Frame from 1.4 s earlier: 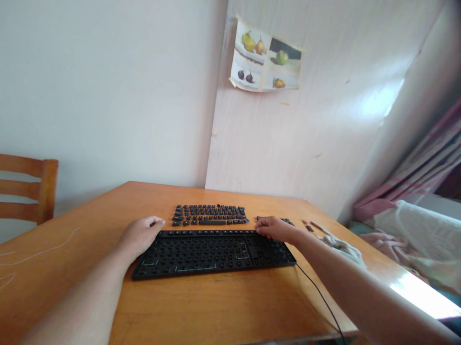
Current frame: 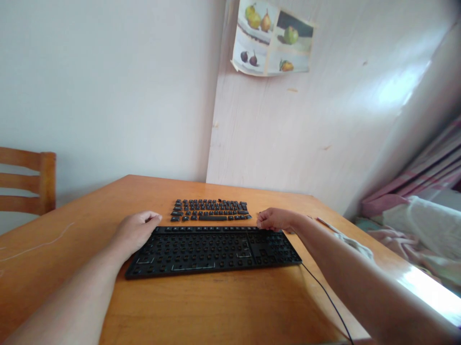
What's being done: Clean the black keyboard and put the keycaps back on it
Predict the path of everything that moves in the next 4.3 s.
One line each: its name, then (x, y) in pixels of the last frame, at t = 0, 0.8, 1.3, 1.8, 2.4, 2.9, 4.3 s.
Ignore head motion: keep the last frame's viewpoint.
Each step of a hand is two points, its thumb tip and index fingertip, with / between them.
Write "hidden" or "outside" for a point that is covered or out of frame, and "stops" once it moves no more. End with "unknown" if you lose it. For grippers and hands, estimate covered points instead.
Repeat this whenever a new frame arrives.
small black keycap: (259, 219) (260, 228) (260, 227) (260, 227) (260, 227) (260, 228) (251, 229)
right hand: (261, 229)/(262, 229) (263, 231)/(262, 231) (263, 229)/(261, 231) (263, 228)/(261, 230) (263, 229)/(262, 230) (262, 229)/(262, 233) (242, 212)/(240, 215)

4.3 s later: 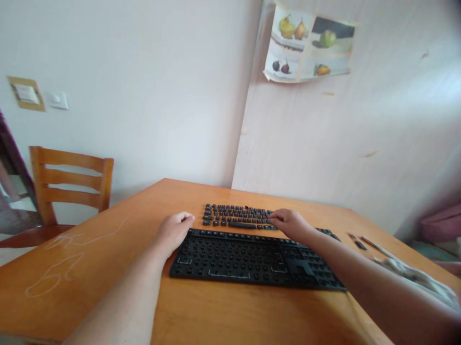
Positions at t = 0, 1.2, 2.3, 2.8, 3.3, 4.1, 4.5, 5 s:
small black keycap: (207, 205) (210, 203) (196, 217) (187, 235) stops
left hand: (196, 218)/(194, 226) (191, 215)/(193, 220) stops
right hand: (274, 221)/(271, 224) (210, 207)/(211, 207) (198, 218)/(199, 218) (193, 240)/(195, 241) (194, 240)/(197, 239) (193, 239)/(197, 240) stops

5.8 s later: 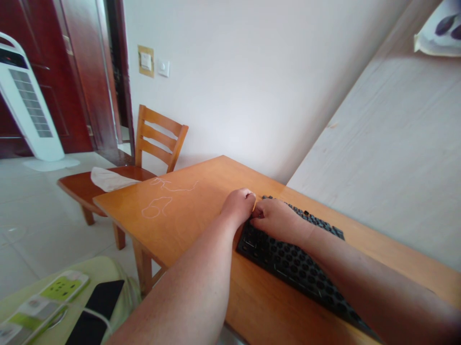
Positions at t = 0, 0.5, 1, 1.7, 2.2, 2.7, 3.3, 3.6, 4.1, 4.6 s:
small black keycap: hidden hidden hidden (271, 197) (271, 196) (271, 196) (263, 215) (258, 220) stops
right hand: (256, 222)/(259, 227) (254, 222)/(258, 228) (266, 225)/(255, 228) (282, 197)/(278, 197) (272, 196)/(273, 198) (271, 197)/(273, 199) (268, 218)/(264, 220) (262, 225)/(260, 226) stops

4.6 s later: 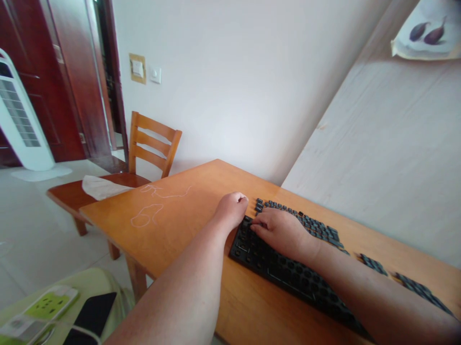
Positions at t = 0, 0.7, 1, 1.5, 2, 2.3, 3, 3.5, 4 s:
right hand: (254, 227)/(256, 232) (253, 228)/(258, 237) (256, 227)/(258, 235) (261, 230)/(257, 238) (279, 201)/(276, 200) (272, 201)/(271, 201) stops

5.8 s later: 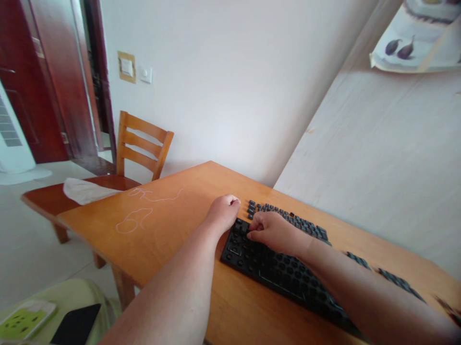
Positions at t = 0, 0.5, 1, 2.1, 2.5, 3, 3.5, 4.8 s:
small black keycap: hidden hidden (268, 204) (267, 203) (259, 229) (256, 233) stops
right hand: (251, 236)/(254, 235) (261, 237)/(252, 242) (276, 204)/(273, 204) (268, 203)/(269, 206) (262, 231)/(258, 234) (259, 236)/(259, 240) (259, 238)/(263, 247) (274, 207)/(272, 206)

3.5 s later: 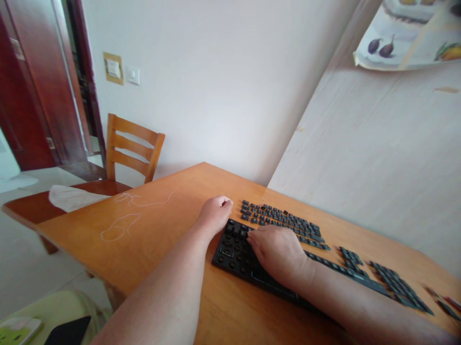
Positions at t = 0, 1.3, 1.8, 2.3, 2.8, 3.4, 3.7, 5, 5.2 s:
small black keycap: hidden (265, 204) (264, 205) (263, 216) (258, 238) stops
right hand: (251, 239)/(256, 248) (268, 207)/(266, 205) (267, 206)/(265, 206) (267, 219)/(264, 220) (262, 241)/(259, 244) (262, 240)/(262, 243) (262, 239)/(261, 243) (266, 247)/(267, 256) (267, 241)/(266, 250)

